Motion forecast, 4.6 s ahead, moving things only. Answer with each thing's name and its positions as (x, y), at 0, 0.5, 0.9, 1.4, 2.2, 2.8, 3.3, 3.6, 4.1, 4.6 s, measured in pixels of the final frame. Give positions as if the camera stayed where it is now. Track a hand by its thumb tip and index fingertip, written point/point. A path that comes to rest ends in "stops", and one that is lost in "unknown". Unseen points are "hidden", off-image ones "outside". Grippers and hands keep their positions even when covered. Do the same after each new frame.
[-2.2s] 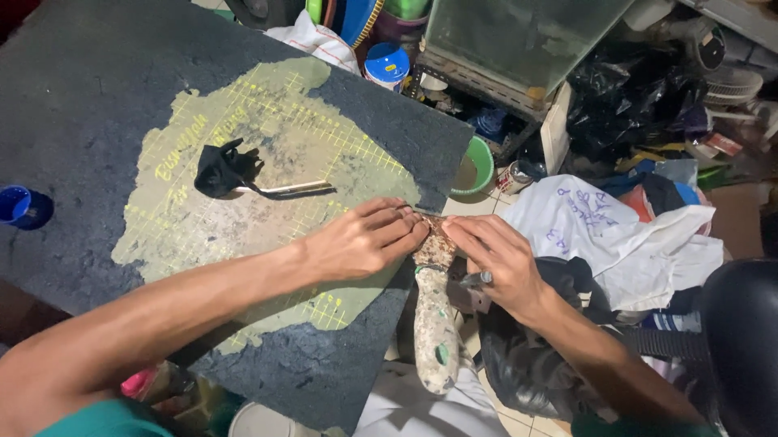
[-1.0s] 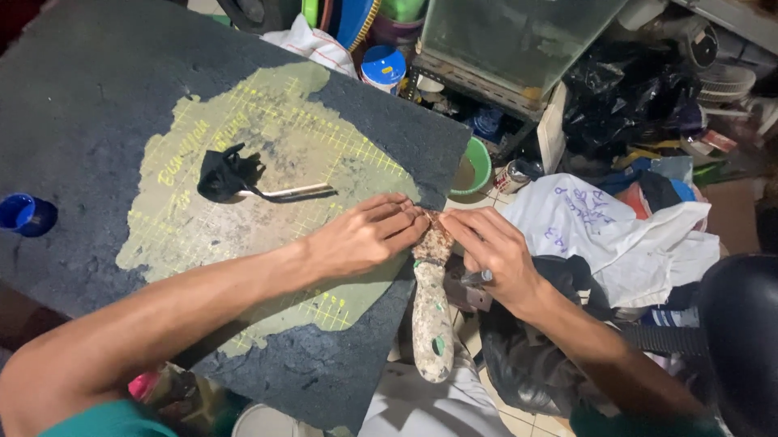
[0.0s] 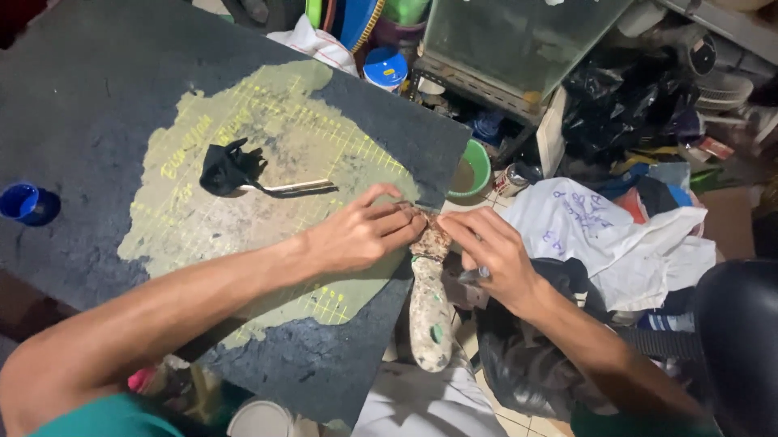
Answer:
right hand: (452, 240)/(437, 225) (455, 239)/(440, 223) (451, 229)/(441, 219) (453, 234)/(441, 225) (460, 227)/(444, 221) (464, 229)/(449, 226) (472, 230)/(453, 224) (474, 229)/(452, 220) (475, 233)/(448, 219) (453, 232)/(440, 218)

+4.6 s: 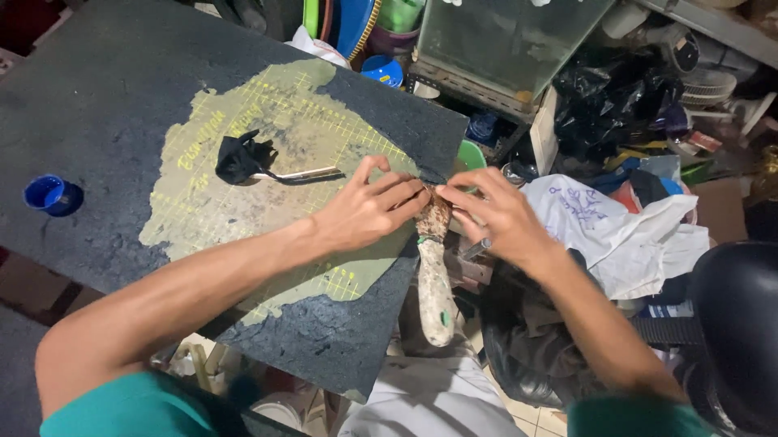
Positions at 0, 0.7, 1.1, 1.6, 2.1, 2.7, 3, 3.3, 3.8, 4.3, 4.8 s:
paint-crusted putty knife scraper: (433, 259) (522, 180) (586, 197) (579, 217) (588, 230) (598, 240) (590, 236) (585, 240) (590, 244) (581, 225) (580, 216)
left hand: (420, 204)/(422, 198) (406, 185)/(423, 116) (427, 191)/(439, 176) (435, 169)/(427, 167) (426, 161)/(428, 171) (432, 171)/(422, 161) (425, 150)/(420, 152) (417, 150)/(415, 153) (407, 157)/(411, 153) (409, 145)/(406, 151) (402, 140)/(400, 140)
right hand: (454, 207)/(442, 194) (484, 163)/(470, 159) (515, 179)/(515, 179) (509, 193)/(513, 190) (516, 201)/(520, 198) (525, 207)/(530, 204) (519, 206)/(522, 201) (512, 210)/(517, 207) (512, 212)/(519, 210) (503, 198)/(509, 193) (504, 190)/(504, 188)

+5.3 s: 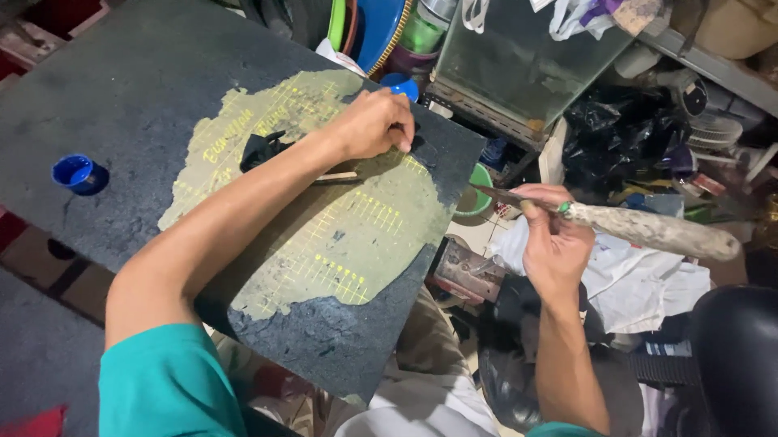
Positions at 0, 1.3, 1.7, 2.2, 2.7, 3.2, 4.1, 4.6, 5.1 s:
paint-crusted putty knife scraper: (593, 216) (551, 271) (551, 260) (450, 280) (459, 281) (452, 288) (444, 287) (443, 280) (440, 270)
left hand: (411, 149)/(409, 141) (448, 286)/(451, 209) (427, 234)/(405, 214) (436, 298)/(467, 274) (428, 237)/(446, 219) (417, 239)/(451, 218) (426, 242)/(452, 220) (433, 237)/(447, 219) (432, 225)/(449, 209)
right hand: (525, 195)/(517, 198) (521, 256)/(503, 210) (541, 239)/(514, 193) (465, 257)/(445, 220) (481, 244)/(462, 212) (481, 251)/(459, 217) (470, 257)/(457, 220) (463, 240)/(458, 218) (464, 235)/(460, 211)

